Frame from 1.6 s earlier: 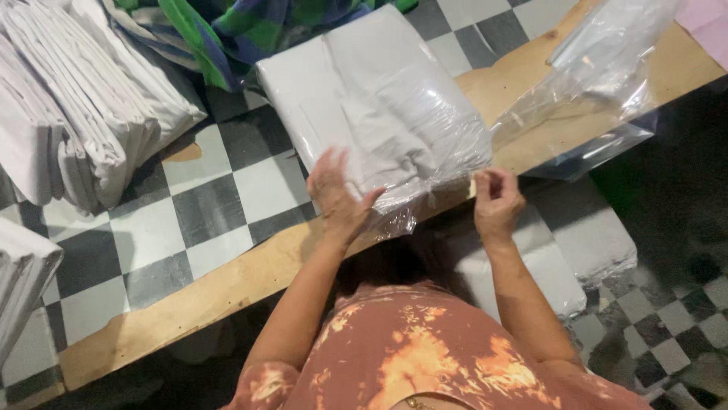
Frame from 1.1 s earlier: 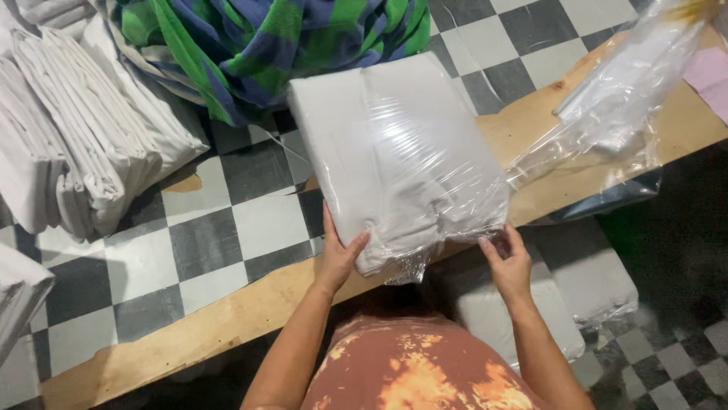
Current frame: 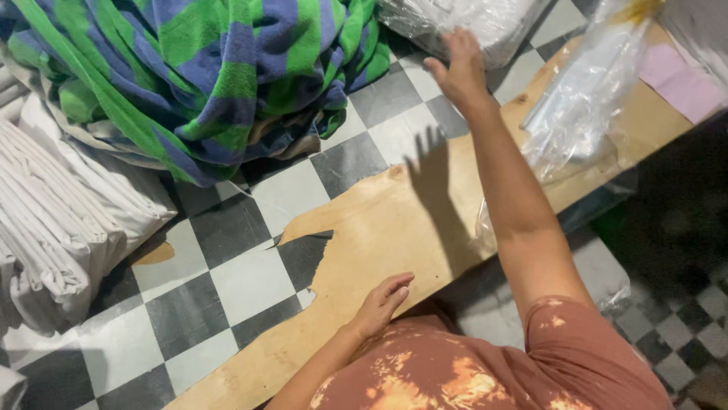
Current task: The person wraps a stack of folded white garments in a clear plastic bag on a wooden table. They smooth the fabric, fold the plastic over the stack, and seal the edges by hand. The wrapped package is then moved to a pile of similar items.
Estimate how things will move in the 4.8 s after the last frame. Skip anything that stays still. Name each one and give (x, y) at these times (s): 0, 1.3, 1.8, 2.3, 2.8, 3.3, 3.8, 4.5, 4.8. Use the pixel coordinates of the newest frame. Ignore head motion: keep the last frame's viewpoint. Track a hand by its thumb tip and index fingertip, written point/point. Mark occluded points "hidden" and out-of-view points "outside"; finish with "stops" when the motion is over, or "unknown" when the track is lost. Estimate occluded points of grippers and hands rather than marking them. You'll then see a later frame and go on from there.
plastic-wrapped white linen package: (466, 23) hidden hidden hidden (404, 39) stops
plastic-wrapped white linen package: (491, 310) (518, 290) (488, 356) (559, 339) (407, 146) (368, 118) stops
plastic-wrapped white linen package: hidden hidden (474, 294) (474, 294) (474, 294) (474, 294) (498, 293) (498, 345) (524, 381)
left hand: (408, 291)/(414, 278) (481, 263)/(468, 249) (457, 327)/(446, 306) (447, 347)/(438, 300) (337, 173)/(330, 162) (479, 255)/(484, 247) (459, 258)/(450, 253) (466, 302)/(460, 294) (453, 360)/(447, 330)
right hand: (425, 68)/(441, 38) (573, 311)/(555, 313) (543, 387)/(523, 387) outside/(627, 397) (485, 153)/(491, 146) (546, 257)/(555, 257) (554, 330)/(533, 334) (571, 384)/(549, 370) outside

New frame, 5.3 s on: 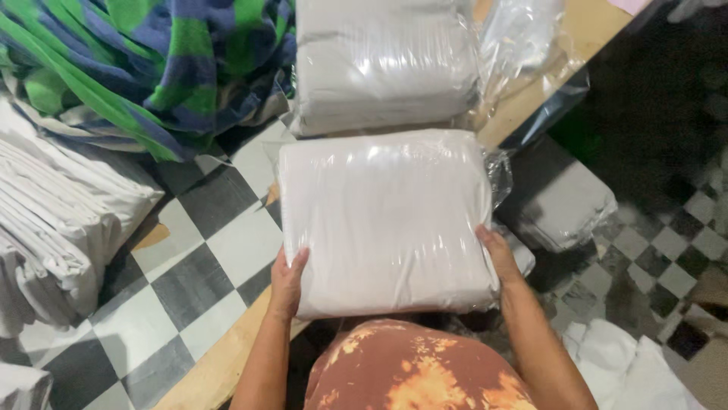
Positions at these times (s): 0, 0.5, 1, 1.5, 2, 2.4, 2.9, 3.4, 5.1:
plastic-wrapped white linen package: (387, 222) (389, 149) (356, 58) stops
plastic-wrapped white linen package: (514, 253) (514, 253) (514, 253) (514, 253) (480, 279) (479, 300) (515, 336) (432, 88) (375, 12)
left hand: (308, 253)/(306, 239) (303, 137)/(303, 138) (451, 123)/(456, 118) (464, 221)/(451, 216) (460, 237)/(440, 238) (463, 256)/(447, 233) (452, 306)/(431, 274) (341, 104)/(335, 79) (429, 115)/(419, 89)
right hand: (489, 232)/(473, 231) (460, 129)/(459, 137) (552, 170)/(558, 166) (549, 272)/(539, 287) (546, 302)/(521, 300) (534, 317)/(516, 319) (581, 384)/(566, 377) (533, 125)/(525, 118) outside

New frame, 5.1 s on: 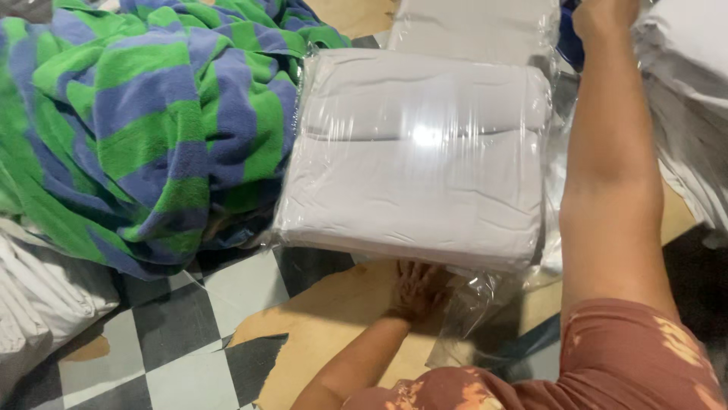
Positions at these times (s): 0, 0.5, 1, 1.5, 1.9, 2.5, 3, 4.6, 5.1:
plastic-wrapped white linen package: (452, 380) (452, 380) (452, 380) (452, 380) (452, 380) (476, 402) outside hidden (469, 130)
blue tape dispenser: (571, 17) outside hidden hidden hidden hidden hidden hidden hidden
left hand: (447, 293)/(439, 257) (449, 286)/(447, 260) (437, 282)/(429, 248) (438, 292)/(426, 256) (524, 408)/(522, 385) (482, 383)/(464, 368) (476, 402)/(461, 387) unknown
right hand: (591, 4)/(601, 0) outside (513, 33)/(507, 18) (586, 299)/(588, 284) outside outside outside unknown

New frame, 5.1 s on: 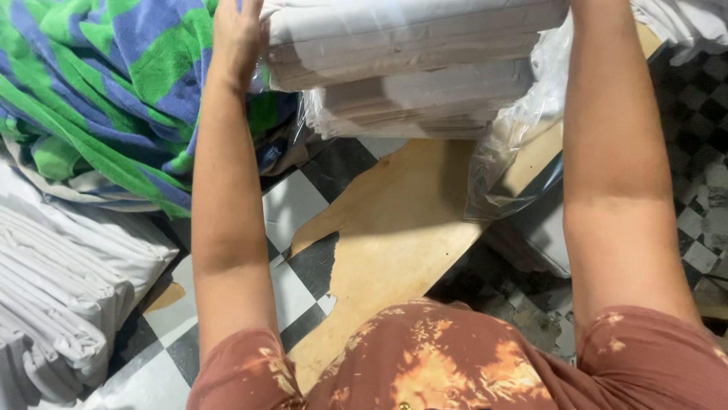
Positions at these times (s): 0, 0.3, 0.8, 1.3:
plastic-wrapped white linen package: (412, 20) (422, 11) outside outside
left hand: (261, 4)/outside (306, 102)/(232, 66) (380, 87)/(272, 40) (377, 53)/(276, 3)

